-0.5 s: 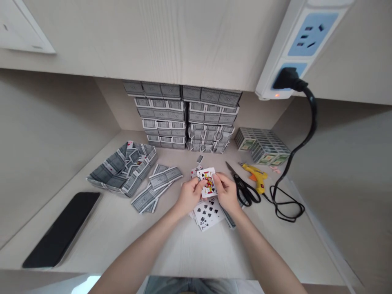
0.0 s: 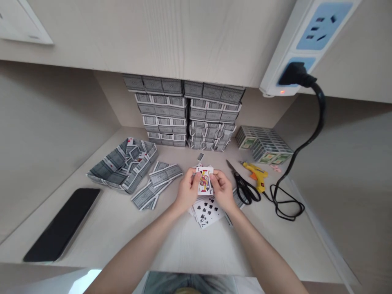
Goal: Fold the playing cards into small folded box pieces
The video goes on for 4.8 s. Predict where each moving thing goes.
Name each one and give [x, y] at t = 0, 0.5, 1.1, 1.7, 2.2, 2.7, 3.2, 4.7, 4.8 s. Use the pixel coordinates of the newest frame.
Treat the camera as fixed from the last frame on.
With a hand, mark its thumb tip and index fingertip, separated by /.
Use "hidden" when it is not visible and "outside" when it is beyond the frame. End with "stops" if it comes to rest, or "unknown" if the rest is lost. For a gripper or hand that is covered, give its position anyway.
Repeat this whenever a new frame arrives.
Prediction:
jack of spades card: [205, 181] [204, 181] [204, 182] [204, 182] [202, 182] [204, 183] [204, 185] [200, 188] [200, 188]
left hand: [200, 175]/[200, 176] [196, 175]/[198, 173] [197, 175]/[199, 175] [197, 175]/[199, 176] [197, 175]/[200, 173] [198, 175]/[201, 175] [196, 176]/[200, 175] [201, 174]/[196, 183] [201, 174]/[197, 183]

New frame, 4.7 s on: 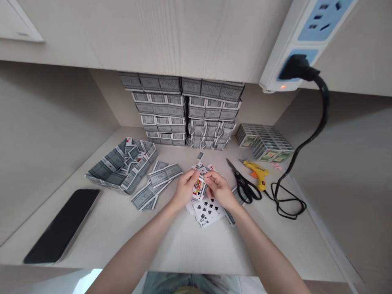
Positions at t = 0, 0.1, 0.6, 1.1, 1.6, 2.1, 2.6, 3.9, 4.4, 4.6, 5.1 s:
jack of spades card: [200, 187] [199, 188] [199, 189] [198, 175] [202, 178] [201, 173] [199, 180] [199, 184] stops
left hand: [201, 173]/[195, 183] [201, 173]/[197, 183] [203, 174]/[199, 184] [199, 172]/[194, 173] [200, 173]/[199, 173] [196, 171]/[197, 169] [192, 174]/[194, 177] [196, 174]/[198, 175] [195, 177]/[197, 179] [195, 178]/[197, 181] [198, 174]/[200, 179]
right hand: [204, 178]/[205, 181] [204, 178]/[205, 181] [203, 179]/[204, 182] [205, 175]/[209, 178] [207, 175]/[208, 174] [202, 177]/[206, 171] [204, 177]/[204, 177] [203, 178]/[204, 178] [205, 174]/[197, 184] stops

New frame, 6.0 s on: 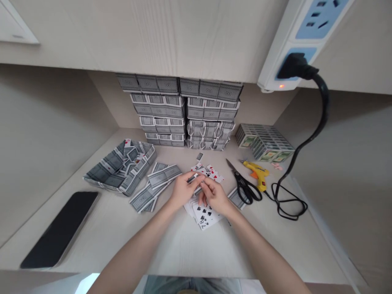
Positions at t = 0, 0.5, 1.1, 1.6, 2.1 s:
jack of spades card: [197, 186] [197, 187] [200, 182] [201, 181] [202, 177]
left hand: [202, 177]/[203, 178] [197, 175]/[199, 182] [197, 175]/[199, 179] [199, 177]/[198, 187] [198, 175]/[197, 169]
right hand: [200, 183]/[193, 179] [198, 186]/[190, 185] [201, 179]/[201, 184] [202, 178]/[204, 182] [203, 178]/[203, 180]

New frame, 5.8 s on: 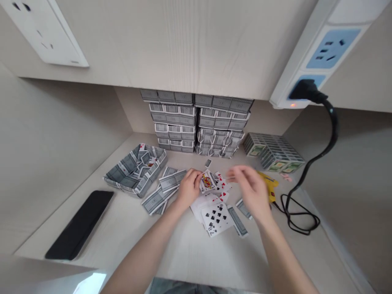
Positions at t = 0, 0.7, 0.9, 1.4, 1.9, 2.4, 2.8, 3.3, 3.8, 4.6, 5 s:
jack of spades card: [207, 182] [212, 186] [197, 164] [207, 171] [212, 182] [213, 186] [214, 187] [214, 187] [216, 191] [221, 187] [216, 180]
folded spade number card: hidden [217, 195] [215, 187] [219, 183] [221, 182] [217, 186] [216, 187] [216, 187] [217, 191] [222, 188] [219, 181]
left hand: [201, 176]/[204, 178] [204, 178]/[208, 176] [191, 170]/[190, 167] [205, 180]/[201, 177] [213, 193]/[209, 190] [210, 196]/[210, 193] [212, 197]/[212, 190] [212, 197]/[212, 191] [215, 200]/[218, 190] [216, 187]/[219, 194] [216, 191]/[213, 177]
right hand: [228, 174]/[222, 170] [220, 184]/[211, 181] [222, 183]/[212, 178] [226, 179]/[217, 173] [224, 179]/[217, 176] [217, 184]/[215, 177] [216, 185]/[218, 176] [214, 187]/[216, 176] [214, 191]/[215, 182] [211, 195]/[217, 175] [213, 191]/[219, 169]

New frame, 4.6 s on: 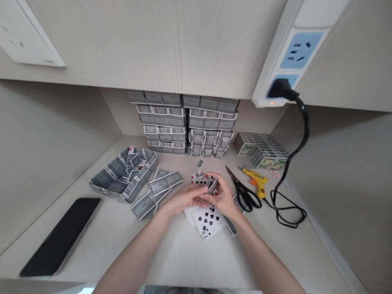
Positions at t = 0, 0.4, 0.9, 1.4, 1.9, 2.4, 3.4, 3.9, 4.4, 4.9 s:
jack of spades card: [211, 186] [207, 180] [203, 182] [204, 182] [205, 182] [205, 182] [207, 184] [206, 183] [202, 183] [202, 184]
left hand: [206, 187]/[210, 194] [207, 191]/[205, 177] [197, 192]/[201, 174] [198, 192]/[202, 175] [201, 191]/[203, 175] [200, 190]/[203, 175] [201, 193]/[207, 178] [201, 192]/[206, 174] [200, 191]/[204, 174] [203, 191]/[206, 174]
right hand: [202, 196]/[207, 175] [205, 191]/[210, 169] [209, 183]/[208, 180] [209, 183]/[209, 181] [211, 182]/[208, 181] [211, 180]/[208, 185] [209, 184]/[208, 178] [205, 186]/[206, 176] [202, 193]/[201, 178] [204, 189]/[200, 182]

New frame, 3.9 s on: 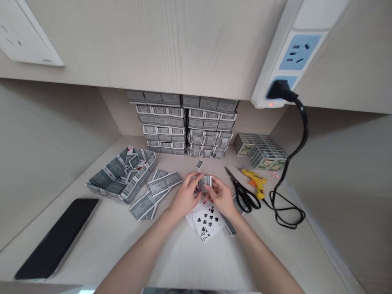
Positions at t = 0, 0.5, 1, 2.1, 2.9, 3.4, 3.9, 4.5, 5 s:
jack of spades card: [205, 184] [201, 183] [201, 184] [202, 191] [190, 178] [181, 173] [184, 171] [184, 171] hidden
ten of spades card: [202, 182] [202, 182] [202, 182] [202, 182] [202, 182] [203, 186] [213, 176] [221, 172] [211, 178]
eight of clubs card: [208, 221] [208, 221] [208, 221] [208, 221] [208, 221] [208, 221] [208, 221] [209, 211] [190, 181]
left hand: [200, 193]/[205, 175] [199, 192]/[203, 175] [203, 192]/[205, 175] [198, 178]/[203, 191] [183, 170]/[185, 179] [175, 171]/[176, 165] [212, 210]/[211, 193] [210, 220]/[212, 195] [192, 176]/[190, 173]
right hand: [205, 186]/[205, 177] [202, 194]/[200, 178] [204, 189]/[200, 182] [206, 184]/[203, 191] [209, 184]/[211, 192] [205, 194]/[204, 178] [210, 184]/[216, 173] [217, 178]/[226, 168] [208, 187]/[213, 172]

